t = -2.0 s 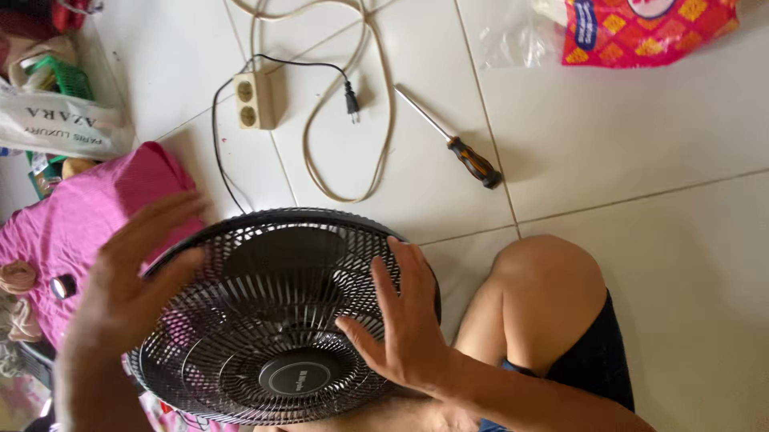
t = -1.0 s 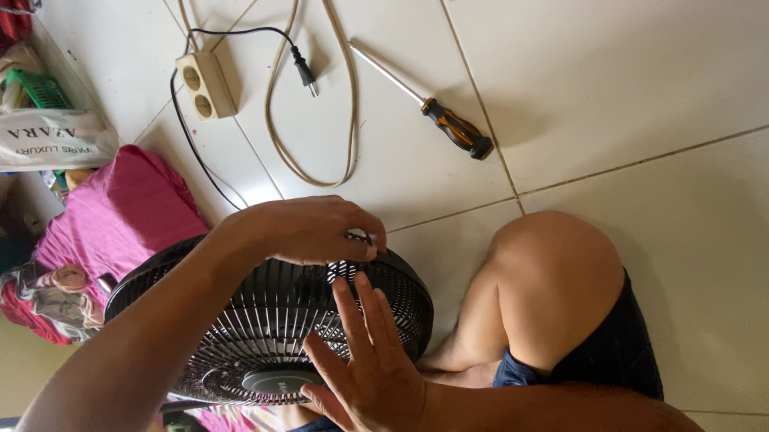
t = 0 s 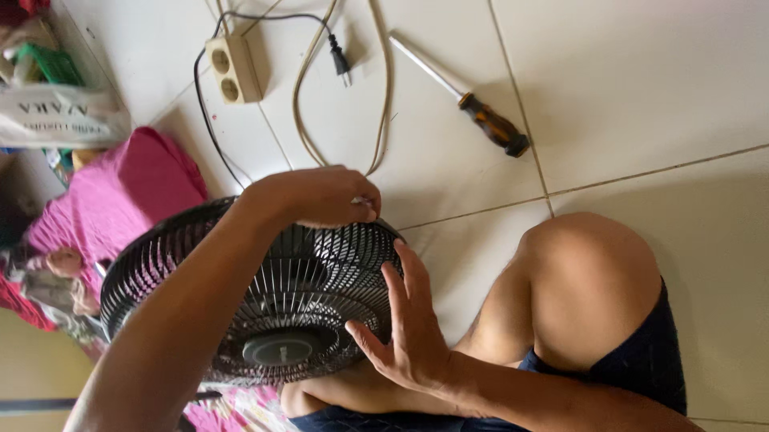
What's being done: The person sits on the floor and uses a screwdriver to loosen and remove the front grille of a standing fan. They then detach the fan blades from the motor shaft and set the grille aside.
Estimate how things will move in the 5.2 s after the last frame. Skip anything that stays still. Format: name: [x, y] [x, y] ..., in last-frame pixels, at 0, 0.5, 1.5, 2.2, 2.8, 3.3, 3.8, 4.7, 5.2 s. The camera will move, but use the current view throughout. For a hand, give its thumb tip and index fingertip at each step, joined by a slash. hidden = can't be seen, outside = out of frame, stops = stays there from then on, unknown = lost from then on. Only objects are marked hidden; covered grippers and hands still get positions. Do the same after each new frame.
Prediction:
black front fan grille: [274, 310] [259, 315] [225, 366] [166, 409] [158, 406] [171, 391] [186, 374] [171, 387] [168, 393]
black standing fan: [258, 288] [235, 298] [182, 361] [148, 393] [147, 390] [160, 377] [179, 366] [168, 365] [167, 369]
left hand: [372, 215]/[371, 215] [372, 219]/[376, 209] [88, 311]/[114, 279] [83, 346]/[96, 302] [88, 341]/[99, 306] [83, 349]/[98, 309] [103, 346]/[112, 308] [217, 386]/[216, 356] [215, 387]/[211, 362]
right hand: [349, 325]/[386, 263] [297, 428]/[303, 384] [94, 370]/[73, 302] [91, 411]/[83, 353] [106, 403]/[88, 355] [171, 381]/[175, 332] outside/[110, 405] [188, 419]/[141, 397] [193, 412]/[143, 392]

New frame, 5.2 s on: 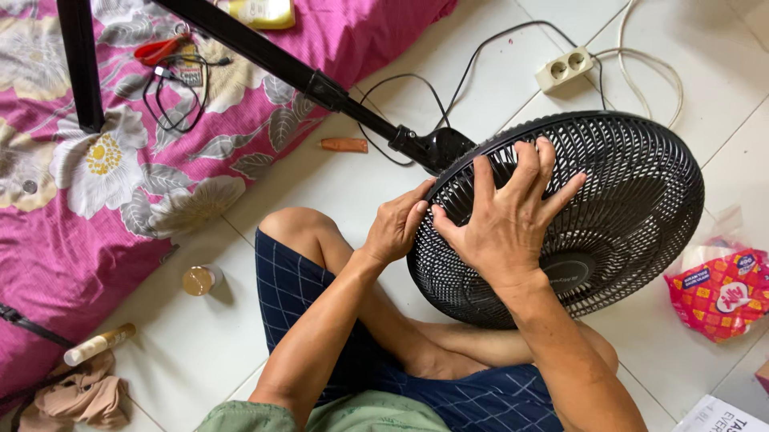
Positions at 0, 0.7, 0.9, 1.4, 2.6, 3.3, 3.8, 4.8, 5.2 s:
black front fan grille: [562, 230] [552, 238] [550, 233] [556, 234] [564, 224] [576, 227] [587, 233] [592, 238] [589, 240]
black standing fan: [499, 180] [491, 189] [491, 180] [496, 181] [506, 176] [521, 177] [530, 180] [534, 186] [531, 187]
left hand: [423, 202]/[430, 180] [425, 200]/[432, 179] [426, 198]/[434, 178] [436, 203]/[446, 180] [437, 229]/[453, 204] [465, 174]/[472, 140] [501, 159]/[521, 131] [501, 168]/[522, 137] [498, 173]/[518, 143]
right hand: [435, 208]/[481, 166] [435, 210]/[476, 170] [435, 208]/[477, 168] [421, 248]/[443, 202] [425, 255]/[436, 220] [443, 240]/[461, 210] [445, 235]/[466, 212] [455, 226]/[479, 211] [477, 228]/[484, 214]

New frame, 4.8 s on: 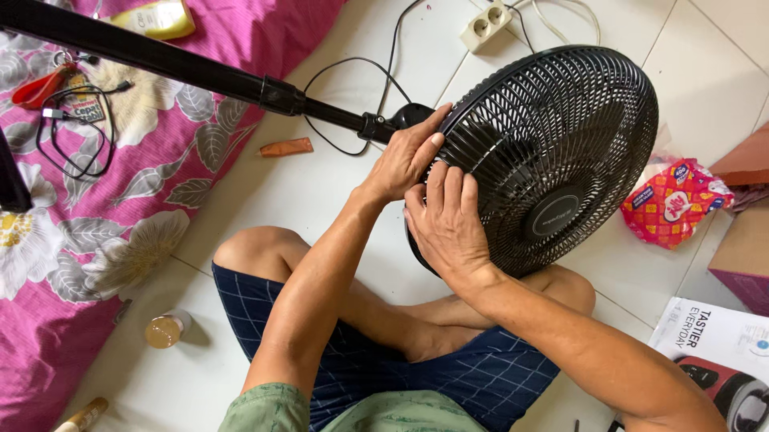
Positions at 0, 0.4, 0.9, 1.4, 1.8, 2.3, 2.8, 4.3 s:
black front fan grille: [541, 178] [539, 180] [542, 169] [551, 174] [559, 169] [566, 168] [599, 176] [533, 181]
black standing fan: [475, 144] [473, 146] [476, 143] [486, 143] [498, 138] [514, 138] [571, 151] [525, 141]
left hand: [439, 135]/[449, 100] [438, 141]/[447, 107] [442, 153]/[447, 112] [436, 144]/[444, 109] [432, 133]/[440, 104] [445, 133]/[444, 107] [656, 43]/[628, 50] [571, 89]/[530, 99]
right hand: [412, 206]/[431, 184] [435, 201]/[437, 185] [439, 204]/[445, 191] [478, 187]/[495, 161] [544, 97]/[559, 58] [543, 104]/[578, 59] [588, 120]/[606, 77] [594, 110]/[602, 102]

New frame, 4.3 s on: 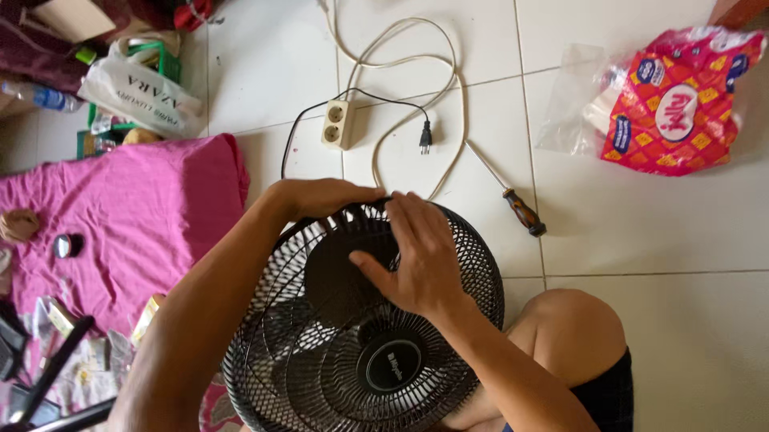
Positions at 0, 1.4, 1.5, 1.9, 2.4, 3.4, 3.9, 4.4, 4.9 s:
black front fan grille: [373, 336] [373, 315] [373, 317] [377, 310] [373, 302] [361, 310] [352, 317] [358, 321] [369, 320]
black standing fan: [330, 318] [332, 299] [333, 300] [346, 296] [351, 277] [353, 285] [343, 297] [350, 302] [362, 304]
left hand: [378, 189]/[384, 192] [362, 178]/[371, 197] [348, 180]/[354, 201] [373, 148]/[374, 183] [420, 192]/[403, 217] [274, 172]/[296, 181] [459, 282]/[450, 221] [462, 305]/[455, 213] [456, 298]/[449, 221]
right hand: [357, 252]/[392, 199] [402, 277]/[437, 239] [438, 241]/[478, 203] [392, 255]/[435, 209] [388, 261]/[432, 214] [434, 260]/[475, 224] [457, 216]/[443, 211] [439, 213]/[416, 217] [441, 212]/[436, 233]

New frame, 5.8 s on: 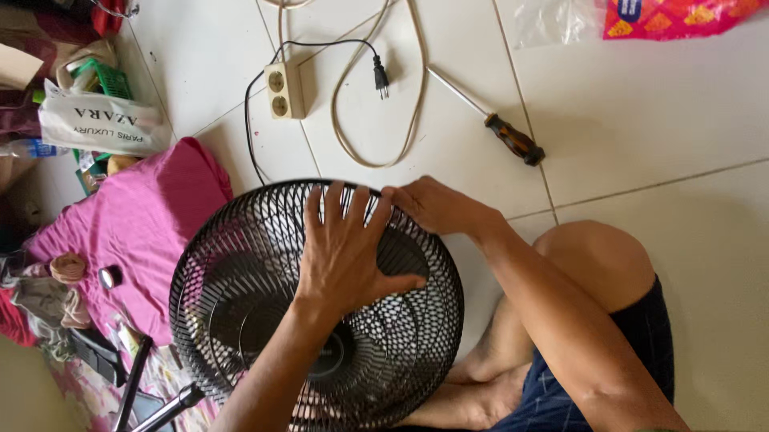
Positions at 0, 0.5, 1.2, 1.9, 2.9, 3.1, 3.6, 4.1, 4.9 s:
black front fan grille: [317, 318] [315, 303] [312, 297] [300, 267] [294, 309] [295, 307] [289, 310] [283, 277] [268, 234]
black standing fan: [306, 306] [306, 300] [303, 296] [297, 271] [287, 293] [287, 292] [290, 285] [284, 260] [266, 239]
left hand: [424, 281]/[384, 186] [418, 274]/[377, 198] [424, 276]/[388, 197] [419, 266]/[388, 192] [390, 251]/[369, 191] [388, 249]/[365, 191] [389, 274]/[352, 200] [345, 205]/[301, 145] [431, 237]/[411, 186]
right hand: [387, 187]/[397, 207] [378, 189]/[399, 213] [358, 176]/[359, 187] [335, 155]/[340, 168] [387, 194]/[388, 216] [387, 193]/[387, 211] [389, 193]/[383, 196] [414, 197]/[400, 206] [417, 222]/[397, 227]

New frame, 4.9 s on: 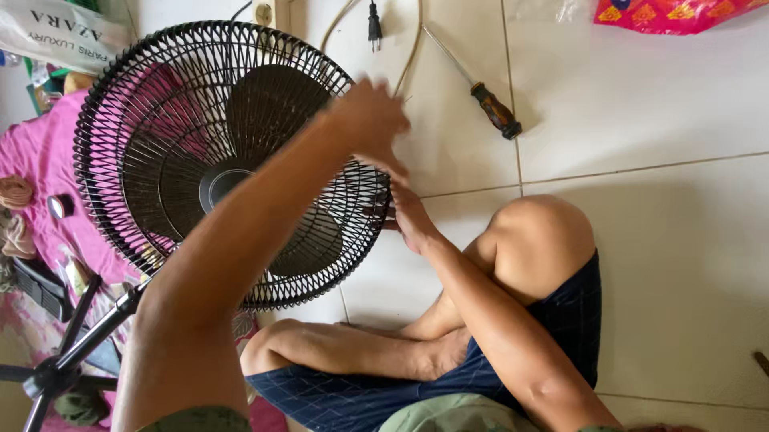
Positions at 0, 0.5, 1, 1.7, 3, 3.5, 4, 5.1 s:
black front fan grille: [233, 174] [221, 179] [216, 178] [226, 179] [216, 205] [258, 200] [201, 267] [246, 216]
black standing fan: [231, 186] [219, 188] [216, 189] [225, 188] [227, 209] [217, 272] stops
left hand: [398, 192]/[384, 143] [382, 198]/[366, 161] [377, 186]/[351, 157] [364, 153]/[343, 76] [297, 163]/[238, 55] unknown
right hand: [387, 182]/[367, 188] [383, 181]/[357, 191] [382, 176]/[367, 186] [382, 168]/[357, 169] [374, 174]/[363, 160] [435, 184]/[413, 170] [446, 364]/[481, 334] [388, 335]/[427, 294]

